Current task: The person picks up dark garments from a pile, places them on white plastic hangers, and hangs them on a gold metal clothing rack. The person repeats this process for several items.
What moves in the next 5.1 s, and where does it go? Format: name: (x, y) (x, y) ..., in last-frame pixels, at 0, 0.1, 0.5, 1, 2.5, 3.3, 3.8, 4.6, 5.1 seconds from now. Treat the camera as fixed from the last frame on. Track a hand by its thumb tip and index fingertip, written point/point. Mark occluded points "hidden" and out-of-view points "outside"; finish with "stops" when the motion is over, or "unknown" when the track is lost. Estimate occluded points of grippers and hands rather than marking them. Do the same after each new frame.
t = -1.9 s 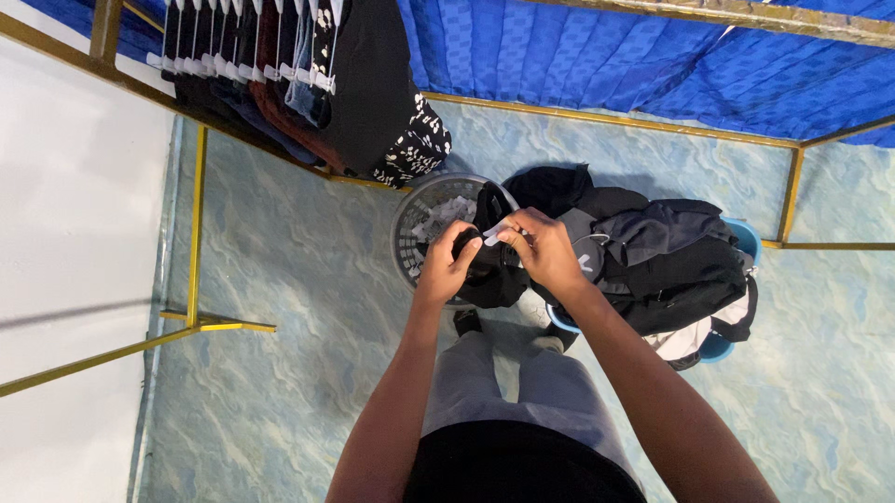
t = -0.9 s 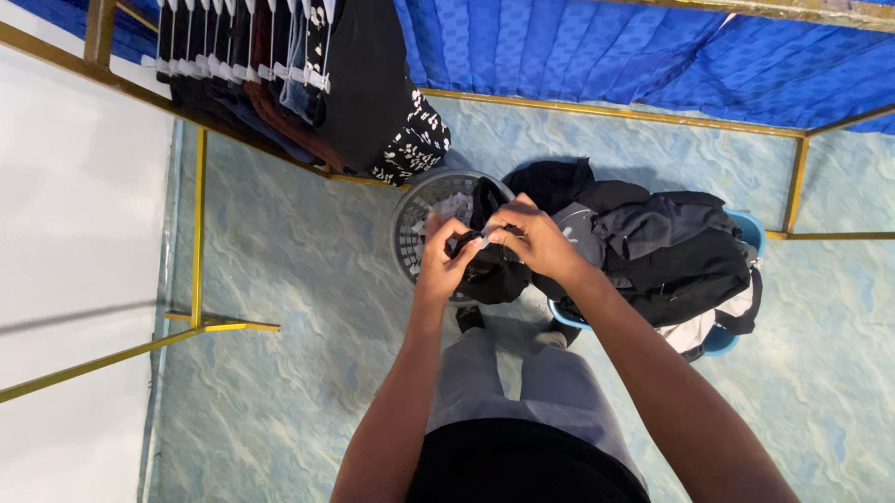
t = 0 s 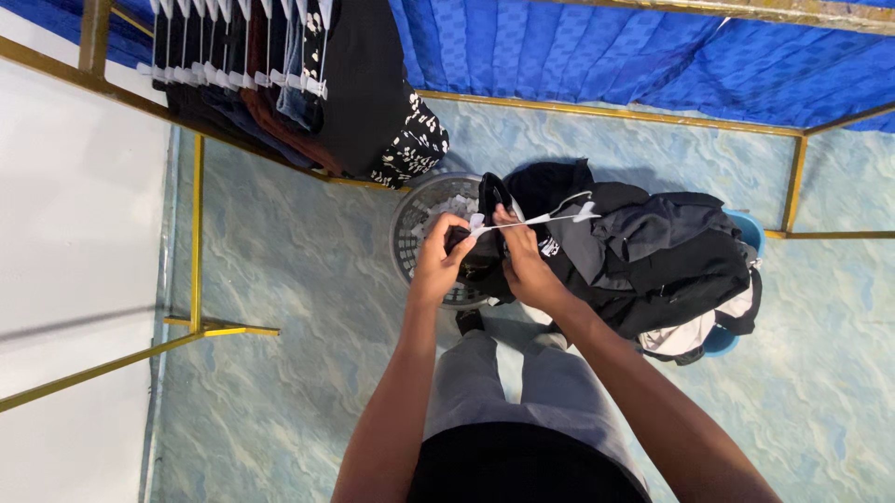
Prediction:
black trousers: (485, 254) (485, 256) (481, 264) (476, 258) (464, 261) (471, 261) (492, 259) (531, 291) (535, 290)
white clip hanger: (536, 219) (543, 234) (536, 234) (520, 235) (463, 237) (474, 237) (479, 239) (474, 255) (474, 262)
left hand: (472, 239)/(464, 229) (473, 239)/(467, 230) (454, 237)/(450, 227) (436, 234)/(434, 229) (383, 233)/(384, 231) (393, 234)/(394, 231) (456, 240)/(447, 239) (562, 261)/(555, 252) (554, 260)/(543, 248)
right hand: (506, 264)/(495, 217) (499, 256)/(486, 215) (489, 255)/(493, 241) (505, 266)/(506, 240) (554, 288)/(559, 275) (550, 256)/(551, 252) (551, 255)/(549, 251) (555, 281)/(550, 267) (567, 264)/(572, 258)

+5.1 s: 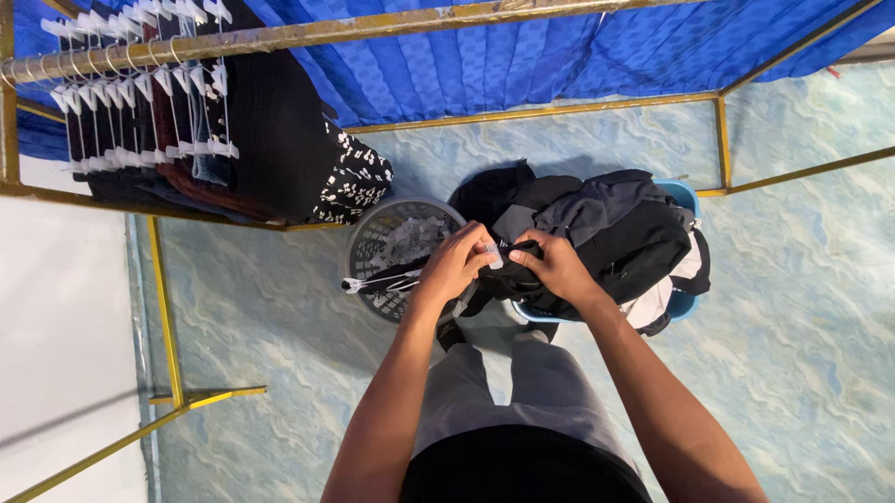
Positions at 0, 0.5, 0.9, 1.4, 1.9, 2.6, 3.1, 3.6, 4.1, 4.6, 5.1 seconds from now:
black trousers: (488, 286) (489, 283) (485, 289) (488, 285) (491, 282) (491, 280) (475, 262) (471, 251) (431, 257) (408, 208) (355, 160)
white clip hanger: (420, 272) (418, 266) (418, 266) (423, 263) (424, 262) (434, 247) (455, 227) (461, 223) (426, 228) (413, 205) (368, 172)
left hand: (495, 254)/(483, 245) (491, 249)/(481, 244) (492, 250)/(484, 244) (499, 248)/(486, 237) (499, 244)/(489, 232) (512, 243)/(509, 225) (437, 247)/(424, 251) (405, 242)/(396, 235) (393, 249)/(395, 241) (389, 251)/(382, 245) (395, 245)/(358, 214)
right hand: (512, 256)/(517, 248) (506, 266)/(511, 261) (511, 287)/(510, 267) (512, 262)/(518, 252) (514, 257)/(516, 244) (511, 259)/(518, 224) (531, 241)/(531, 237) (536, 217)/(534, 193) (471, 237)/(467, 206) (407, 225)/(411, 223) (379, 204)/(371, 186)

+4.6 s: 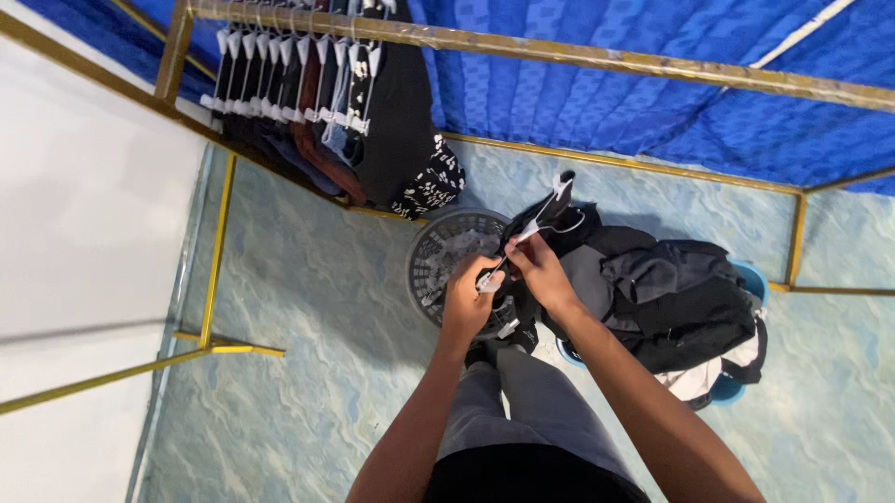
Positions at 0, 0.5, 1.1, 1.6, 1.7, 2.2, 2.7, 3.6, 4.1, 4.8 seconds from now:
black trousers: (523, 232) (488, 174) (455, 139) (450, 175) (452, 181) (448, 194) (437, 189) (434, 178) (453, 120) (455, 111)
white clip hanger: (529, 231) (496, 187) (461, 143) (456, 107) (447, 95) (437, 94) (427, 84) (428, 74) (429, 73) (438, 89)
left hand: (502, 269)/(496, 261) (506, 264)/(481, 226) (477, 220)/(446, 163) (456, 136)/(448, 90) (449, 104)/(442, 72) (442, 70)/(435, 66) (435, 65)/(423, 64) (438, 68)/(412, 34) (432, 73)/(426, 45) (413, 100)/(411, 83)
right hand: (510, 246)/(511, 245) (492, 220)/(487, 200) (461, 172)/(464, 155) (455, 138)/(461, 127) (454, 134)/(461, 128) (438, 132)/(446, 120) (418, 133)/(423, 115) (410, 120)/(429, 91) (414, 145)/(429, 115) (429, 140)/(432, 130)

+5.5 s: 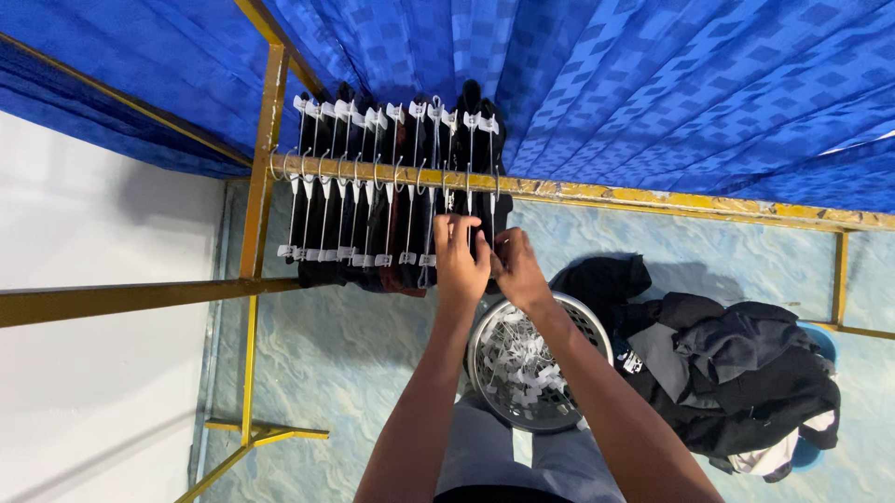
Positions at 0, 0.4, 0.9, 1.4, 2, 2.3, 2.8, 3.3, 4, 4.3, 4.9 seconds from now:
black trousers: (499, 212) (481, 233) stops
black garment with white trim: (762, 395) (762, 395) (762, 395) (762, 395) (762, 395) (762, 395) (762, 395) (762, 395) (762, 395) (762, 395) (740, 402)
left hand: (482, 235)/(476, 221) (473, 194)/(471, 168) (472, 192)/(475, 167) (501, 251)/(500, 232) (584, 360)/(587, 351) (586, 386)/(589, 376) (604, 424)/(607, 415) (646, 462)/(651, 454) (714, 455)/(716, 450) (691, 405)/(692, 399) (673, 375)/(654, 365)
right hand: (489, 250)/(501, 239) (498, 205)/(495, 166) (495, 203)/(496, 164) (527, 271)/(531, 242) (619, 370)/(612, 353) (643, 396)/(635, 387) (669, 436)/(652, 412) (707, 473)/(688, 447) (738, 458)/(725, 427) (709, 408)/(705, 392) (726, 406)/(713, 390)

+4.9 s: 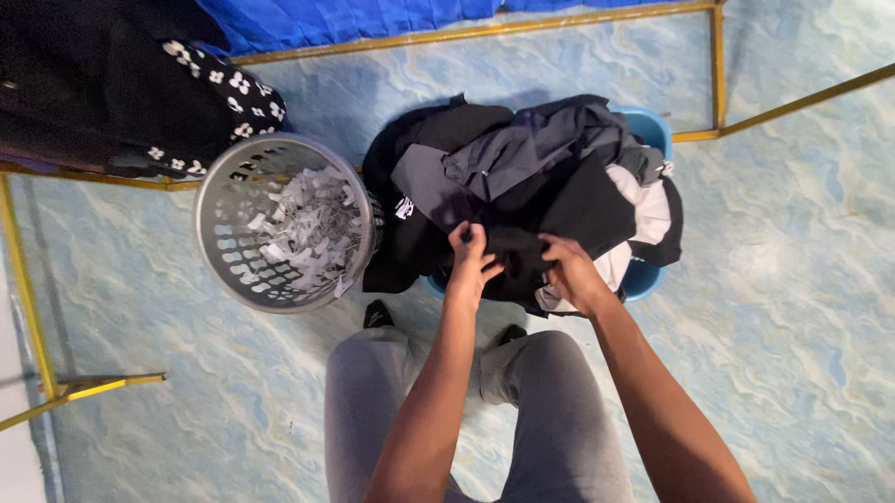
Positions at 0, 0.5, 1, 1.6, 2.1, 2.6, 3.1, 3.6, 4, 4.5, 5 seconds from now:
black garment with white trim: (545, 240) (528, 278) (494, 277) (402, 264) (388, 268) (341, 281) (377, 284) (362, 293) (360, 299) (381, 298) (387, 292)
left hand: (479, 230)/(469, 227) (496, 274)/(481, 252) (431, 312)/(386, 238) (360, 271)/(346, 233) (384, 257)/(380, 233) (349, 281)/(316, 255) (349, 280)/(306, 265) (339, 281)/(317, 254) (364, 286)/(342, 254) (377, 285)/(358, 259) (372, 278)/(354, 257)
right hand: (548, 253)/(540, 238) (531, 331)/(544, 252) (532, 288)/(531, 282) (459, 266)/(448, 228) (398, 289)/(381, 221) (385, 324)/(345, 256) (352, 251)/(344, 248) (349, 265)/(331, 248) (368, 244)/(366, 247) (370, 249)/(374, 231) (385, 233)/(388, 232)

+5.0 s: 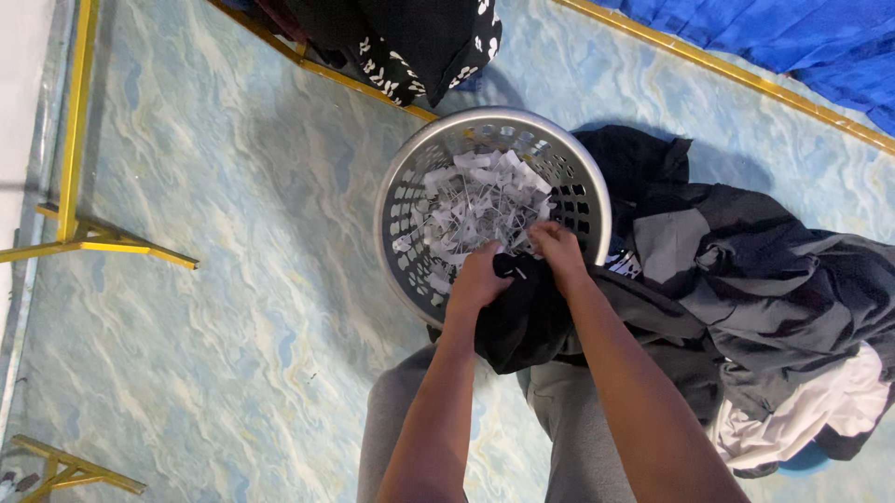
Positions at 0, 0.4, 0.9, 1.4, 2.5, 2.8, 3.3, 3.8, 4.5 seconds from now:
black garment with white trim: (538, 314) (536, 320) (544, 323) (534, 326) (530, 326) (532, 330) (530, 325) (528, 318) (531, 343)
white clip hanger: hidden hidden hidden (506, 232) (521, 229) (498, 235) (486, 216) (476, 221) (550, 237)
left hand: (512, 280)/(500, 245) (514, 289)/(506, 248) (532, 304)/(529, 250) (517, 306)/(505, 267) (506, 302)/(492, 261) (499, 307)/(484, 264) (496, 307)/(472, 260) (495, 296)/(470, 248) (524, 345)/(511, 288)
right hand: (533, 231)/(531, 229) (513, 230)/(538, 242) (526, 239)/(519, 236) (528, 253)/(520, 248) (536, 259)/(533, 241) (533, 253)/(530, 239) (538, 252)/(538, 239) (540, 245)/(535, 239) (520, 286)/(494, 266)

